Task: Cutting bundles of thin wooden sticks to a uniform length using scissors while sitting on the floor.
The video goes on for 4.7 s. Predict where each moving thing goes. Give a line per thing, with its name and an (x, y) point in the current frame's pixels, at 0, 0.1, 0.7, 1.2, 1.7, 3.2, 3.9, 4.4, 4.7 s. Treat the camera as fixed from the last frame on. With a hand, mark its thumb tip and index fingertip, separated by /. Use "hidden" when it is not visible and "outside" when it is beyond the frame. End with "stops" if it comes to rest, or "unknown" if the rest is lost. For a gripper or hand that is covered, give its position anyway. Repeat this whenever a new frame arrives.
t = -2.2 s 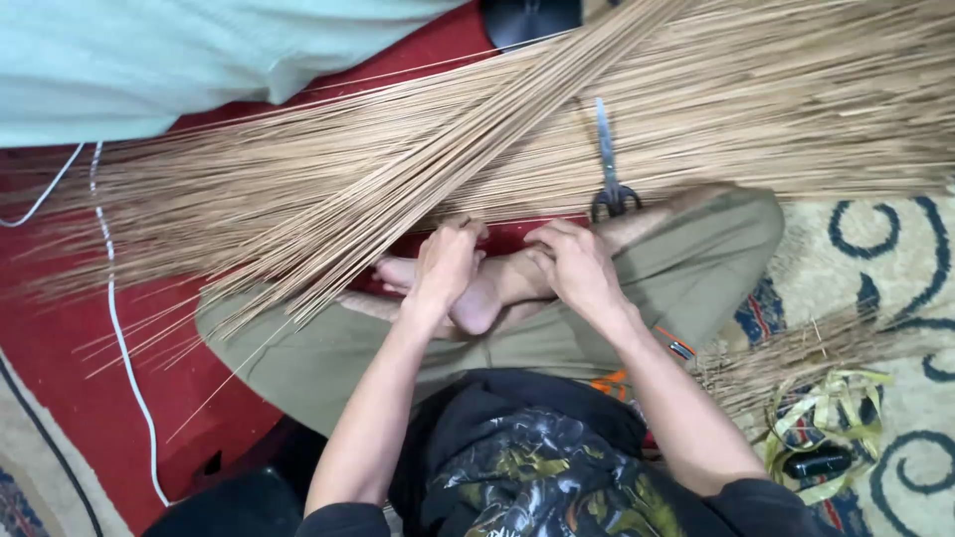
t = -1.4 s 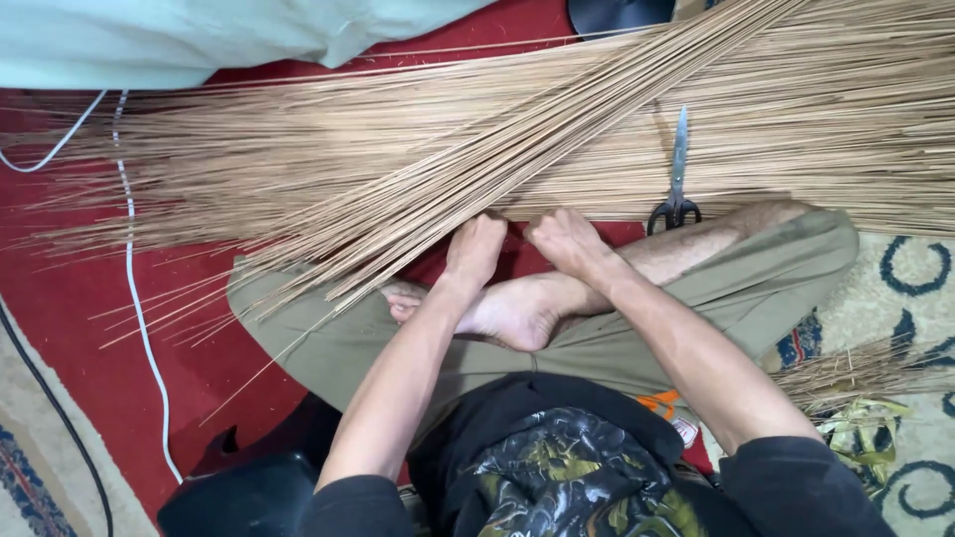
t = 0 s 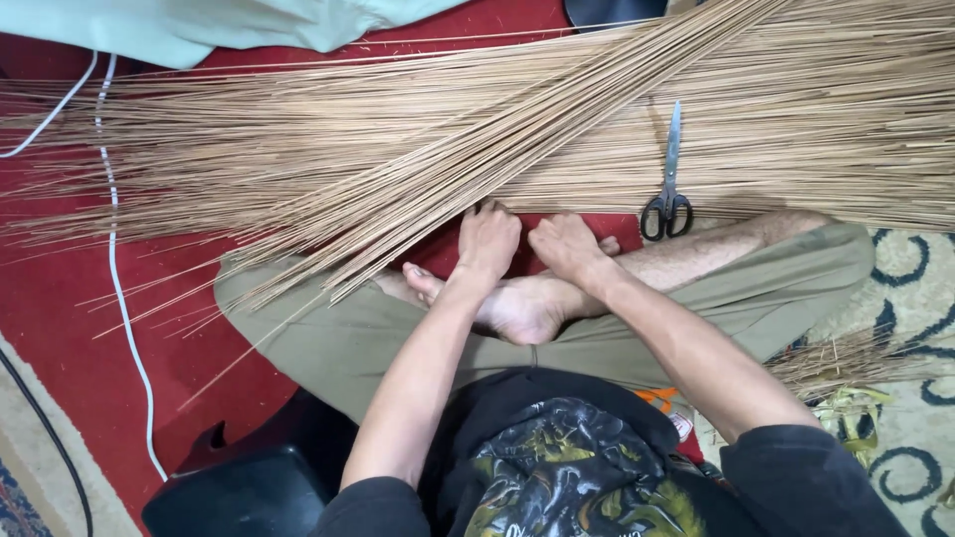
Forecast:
left hand: (505, 228)/(506, 229) (495, 224)/(497, 230) (503, 236)/(508, 240) (516, 222)/(516, 225) (509, 230)/(514, 225) (532, 232)/(537, 231) (541, 235)/(546, 229) (518, 237)/(529, 232) (525, 224)/(533, 228)
right hand: (546, 239)/(547, 249) (548, 240)/(547, 248) (596, 223)/(596, 223) (597, 216)/(597, 224) (605, 227)/(596, 228) (685, 176)/(691, 175) (575, 238)/(571, 238) (570, 232)/(569, 237) (566, 228)/(563, 234)

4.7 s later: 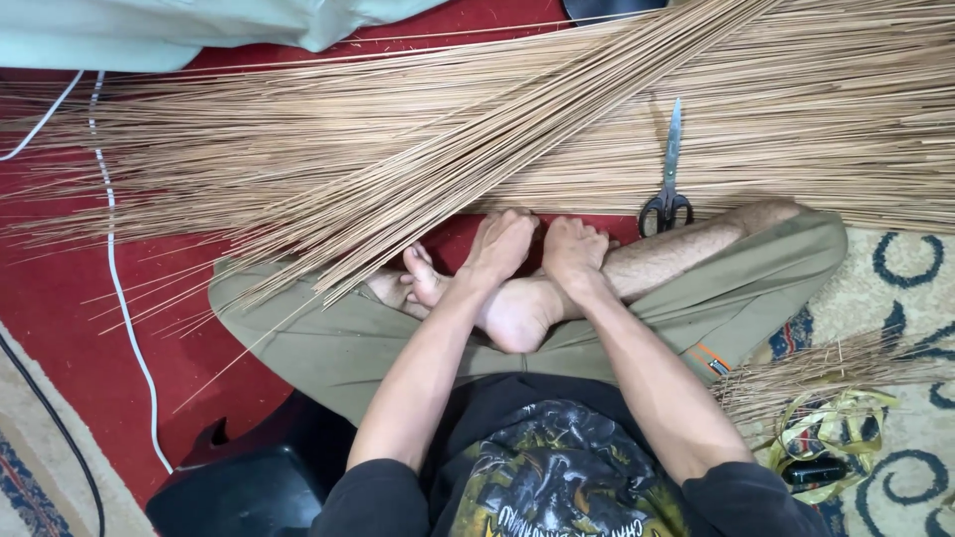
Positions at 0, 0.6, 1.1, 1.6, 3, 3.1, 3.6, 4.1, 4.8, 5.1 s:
pinch of tiny stick scraps: hidden hidden (536, 217) (538, 206) (617, 211) (620, 213) (713, 243) (881, 320) hidden hidden
left hand: (522, 234)/(530, 238) (535, 214)/(529, 220) (517, 238)/(530, 227) (534, 219)/(540, 219) (618, 224)/(618, 220) (622, 222)/(622, 219) (715, 251)/(713, 244) (872, 326)/(885, 302) (814, 247)/(809, 244) (662, 191)/(647, 217)
right hand: (563, 239)/(560, 244) (578, 245)/(571, 242) (570, 235)/(567, 238) (566, 219)/(562, 214) (650, 221)/(653, 220) (662, 222)/(665, 220) (727, 259)/(728, 258) (879, 338)/(886, 336) (852, 296)/(853, 296) (682, 230)/(698, 223)

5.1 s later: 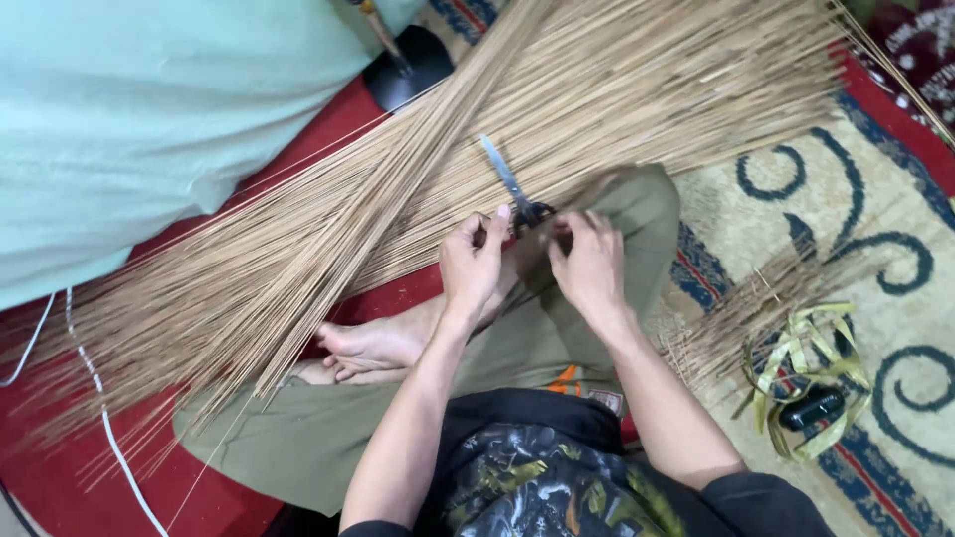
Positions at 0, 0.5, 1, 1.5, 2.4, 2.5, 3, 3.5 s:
black-handled scissors: (516, 192) (530, 197) (493, 228) (475, 237) (469, 252) stops
small bundle of long thin sticks: (406, 176) (406, 176) (434, 182) (430, 179) (403, 207) (408, 209) (469, 254) (512, 275)
left hand: (503, 214)/(506, 239) (362, 316)/(283, 262) (361, 318)/(299, 265) (358, 308)/(313, 272) (286, 309)/(282, 291) (289, 318)/(284, 300) (364, 376)/(355, 357) (456, 417)/(372, 361)
right hand: (547, 240)/(558, 229) (535, 215)/(554, 204) (496, 224)/(511, 223) (479, 229)/(494, 212) (374, 177)/(379, 181) (378, 167)/(384, 170) (460, 219)/(426, 215) (491, 255)/(488, 268)

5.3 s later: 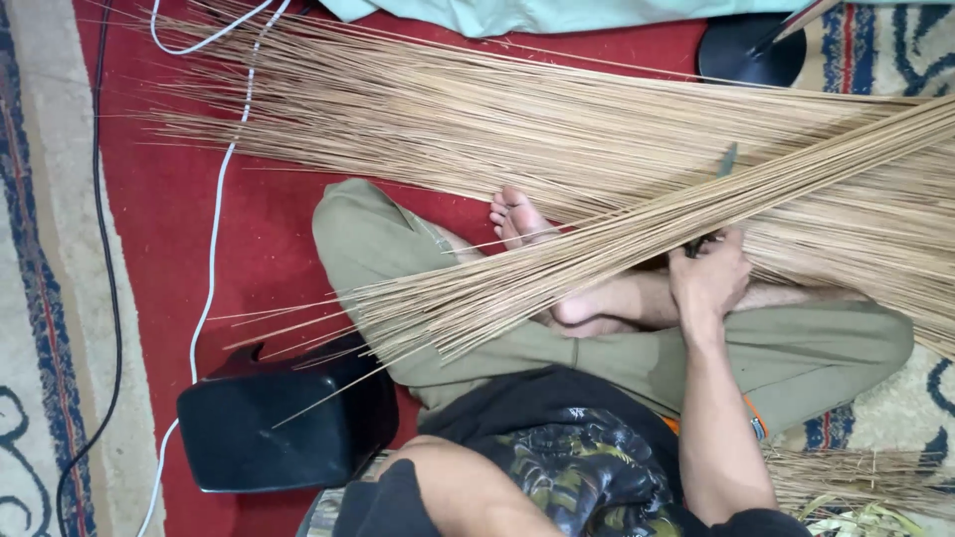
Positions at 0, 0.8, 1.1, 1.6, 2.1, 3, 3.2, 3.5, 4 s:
black-handled scissors: (701, 231) (765, 352) (605, 338) (383, 397) (329, 415) (326, 405) stops
small bundle of long thin sticks: (657, 224) (657, 224) (657, 224) (657, 224) (640, 214) (638, 217) (634, 219) (632, 224) (626, 229)
right hand: (680, 251)/(715, 237) (784, 408)/(787, 352) (635, 395)/(613, 332) (419, 430)/(411, 391) (367, 426)/(364, 413) (357, 419)/(365, 401) (353, 420)/(360, 406) (348, 423)/(355, 402) (349, 413)/(361, 400)

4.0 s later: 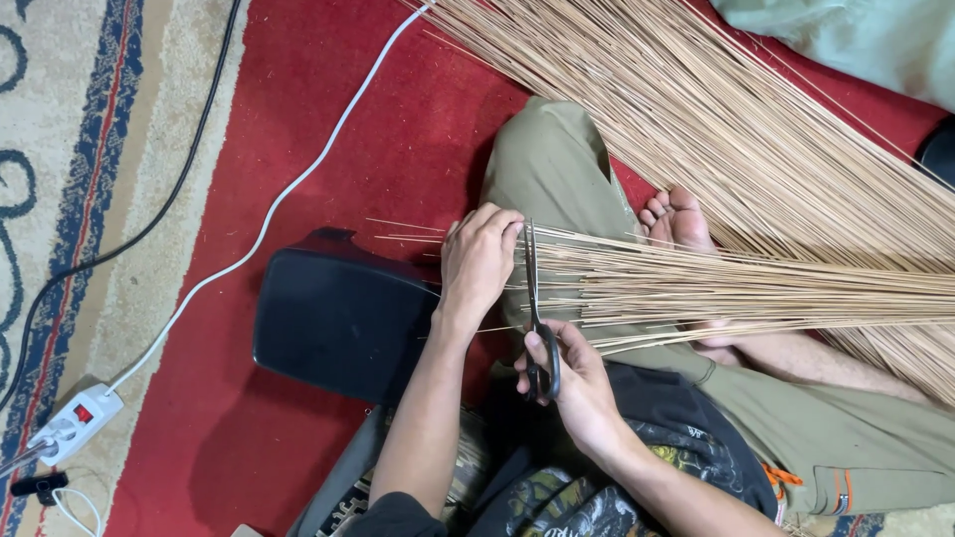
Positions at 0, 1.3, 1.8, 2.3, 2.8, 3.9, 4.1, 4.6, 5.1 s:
black-handled scissors: (534, 316) (529, 317) (531, 318) (544, 312) (643, 287) (716, 212) (701, 206) (696, 210) (700, 215)
small bundle of long thin sticks: (776, 291) (771, 290) (770, 289) (774, 286) (775, 293) (804, 343) stops
left hand: (515, 225)/(517, 220) (512, 227)/(515, 225) (513, 228)/(517, 225) (510, 222)/(513, 217) (560, 243)/(565, 235) (693, 246)/(683, 249) (676, 233)/(662, 240) (632, 234)/(622, 230) (653, 241)/(655, 230)
right hand: (533, 338)/(527, 329) (521, 338)/(522, 324) (524, 341)/(521, 326) (534, 340)/(533, 318) (617, 320)/(629, 287) (678, 254)/(704, 215) (669, 245)/(692, 211) (667, 240)/(689, 215) (680, 244)/(699, 226)

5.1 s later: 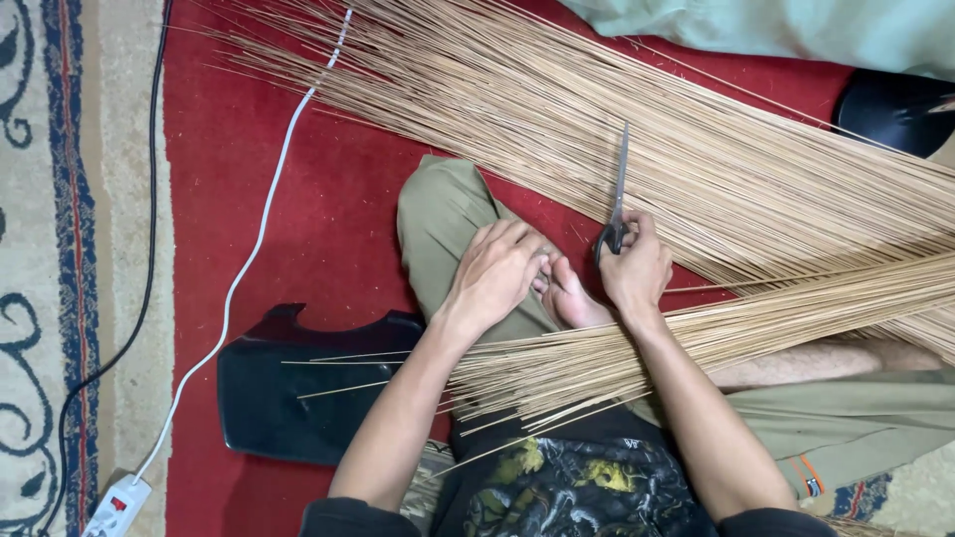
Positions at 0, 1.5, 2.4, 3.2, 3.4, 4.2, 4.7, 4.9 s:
black-handled scissors: (616, 212) (410, 416) (410, 409) (407, 394) stops
small bundle of long thin sticks: (724, 331) (632, 324) (634, 326) (645, 327) stops
left hand: (540, 260)/(542, 248) (367, 318)/(376, 314) (372, 311)/(380, 315) stops
right hand: (602, 247)/(620, 223) (406, 451)/(411, 436) (401, 431)/(410, 418) (397, 414)/(407, 405) (396, 415)/(406, 402) stops

